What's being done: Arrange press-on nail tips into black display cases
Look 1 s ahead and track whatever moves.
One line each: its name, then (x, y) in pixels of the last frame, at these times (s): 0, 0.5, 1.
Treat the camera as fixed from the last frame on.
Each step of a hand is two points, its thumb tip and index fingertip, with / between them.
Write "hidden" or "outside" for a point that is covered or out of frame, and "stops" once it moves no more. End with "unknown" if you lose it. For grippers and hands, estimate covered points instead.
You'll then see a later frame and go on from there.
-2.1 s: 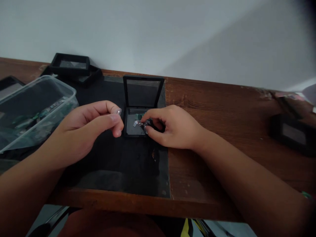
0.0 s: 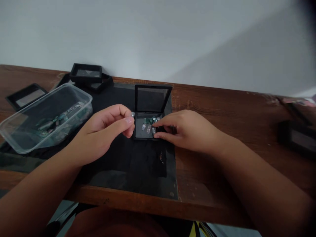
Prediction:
silver glitter nail tip: (133, 115) (143, 127) (144, 129)
left hand: (134, 117)/(131, 129) (144, 128)/(138, 139) (146, 130)/(140, 140)
right hand: (157, 134)/(153, 129) (144, 134)/(144, 120) (145, 135)/(140, 125)

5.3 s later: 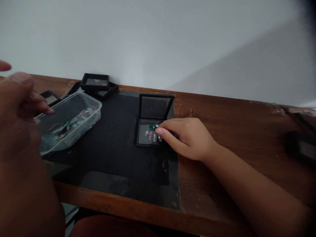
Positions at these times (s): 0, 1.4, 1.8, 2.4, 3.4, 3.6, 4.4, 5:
dark green nail tip: hidden hidden hidden (165, 123) (177, 130) (179, 132) (184, 139) (181, 137)
right hand: (156, 129)/(160, 137) (157, 133)/(154, 136) (148, 142)/(149, 139) (166, 126)/(167, 129) (175, 131)/(183, 139) (180, 135)/(192, 141) (186, 146)/(189, 142) (182, 143)/(182, 139)

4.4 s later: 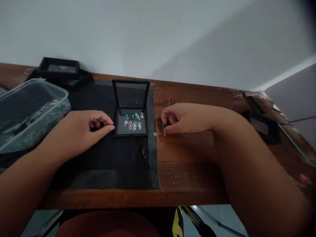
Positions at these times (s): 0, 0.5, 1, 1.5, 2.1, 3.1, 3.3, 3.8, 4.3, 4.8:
dark green nail tip: (162, 126) (160, 125) (164, 124) (158, 122) hidden (148, 119) (142, 117) (144, 127) stops
left hand: (113, 127)/(111, 128) (111, 125)/(109, 126) (111, 124)/(107, 124) (111, 124)/(108, 123) (105, 122)/(103, 119) (105, 121)/(105, 122) (105, 121)/(106, 122) (104, 120)/(105, 120) (104, 121)/(103, 118) (101, 118)/(101, 116)
right hand: (165, 132)/(167, 128) (160, 130)/(161, 126) (164, 129)/(166, 125) (158, 127)/(163, 125) (168, 124)/(165, 119) (150, 118)/(146, 121) (146, 115)/(141, 118) (148, 125)/(144, 128) (149, 126)/(147, 130) (147, 128)/(142, 131)

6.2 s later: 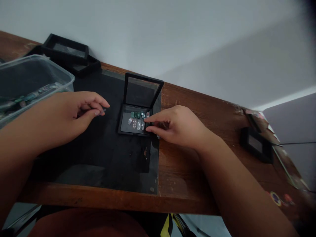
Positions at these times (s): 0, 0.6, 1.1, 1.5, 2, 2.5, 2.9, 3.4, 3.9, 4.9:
black display case with nail tips: (139, 107) (139, 107) (139, 113) (136, 124) (131, 129) (132, 130) (131, 127) (137, 117) (35, 124) hidden
gray-green nail tip: (103, 111) (106, 118) (104, 120) stops
dark green nail tip: (147, 125) (147, 126) (147, 126) hidden hidden hidden hidden hidden hidden (78, 147)
left hand: (98, 111)/(105, 107) (105, 116)/(108, 110) (118, 129)/(107, 84) (117, 141)/(113, 91) (127, 148)/(125, 104) (127, 149)/(127, 108) (125, 145)/(127, 103) (131, 142)/(134, 107) (75, 156)/(49, 114) unknown
right hand: (148, 128)/(144, 123) (158, 92)/(160, 78) (163, 82)/(150, 101) (141, 133)/(152, 125) (142, 145)/(151, 131) (144, 148)/(163, 130) (148, 116)/(163, 124) (154, 99)/(163, 115) (144, 108)/(156, 122) (140, 123)/(148, 128)

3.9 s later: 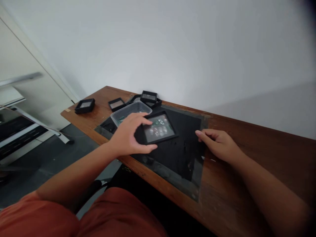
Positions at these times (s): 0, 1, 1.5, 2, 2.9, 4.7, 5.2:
black display case with nail tips: (158, 128) (153, 135) (162, 132) (115, 110) (98, 102) (107, 103) (107, 103)
empty black display case: (85, 104) (85, 104) (85, 104) (85, 104) hidden hidden (198, 128)
empty black display case: (86, 110) (86, 110) (86, 110) (86, 110) hidden hidden (213, 131)
silver glitter nail tip: hidden (161, 140) (170, 133) hidden hidden hidden hidden
dark green nail tip: hidden (172, 137) (183, 130) hidden hidden hidden hidden
left hand: (155, 147)/(153, 126) (145, 163)/(136, 125) (144, 164)/(142, 111) unknown
right hand: (195, 132)/(204, 145) (190, 141)/(196, 148) (188, 145)/(193, 148) (186, 143)/(192, 148) (187, 142)/(193, 148) (190, 138)/(192, 145) (234, 131)/(194, 129)

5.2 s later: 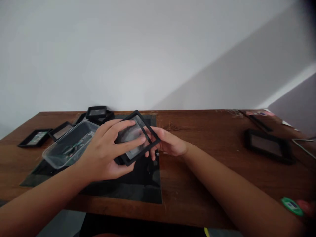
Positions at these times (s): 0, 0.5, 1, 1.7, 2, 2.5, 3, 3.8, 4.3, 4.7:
empty black display case: (131, 138) (145, 134) (137, 134) (144, 143) (145, 144) (145, 143) (142, 143) (143, 141) (145, 140) (146, 139)
empty black display case: (144, 136) (152, 134) (167, 116) (168, 125) (160, 121) stops
left hand: (132, 153)/(144, 141) (144, 147)/(131, 112) (140, 146)/(123, 114) (147, 163)/(124, 117) (147, 165)/(125, 118) (147, 165)/(127, 117) (146, 165)/(125, 118) (146, 163)/(127, 119) (144, 160)/(129, 118) (145, 157)/(131, 118)
right hand: (154, 131)/(136, 136) (153, 131)/(144, 131) (169, 115)/(161, 117) (167, 106)/(161, 120) (167, 107)/(138, 133) (166, 107)/(137, 127) (160, 116)/(137, 121) (143, 166)/(143, 114) (146, 162)/(145, 117) (146, 160)/(144, 117)

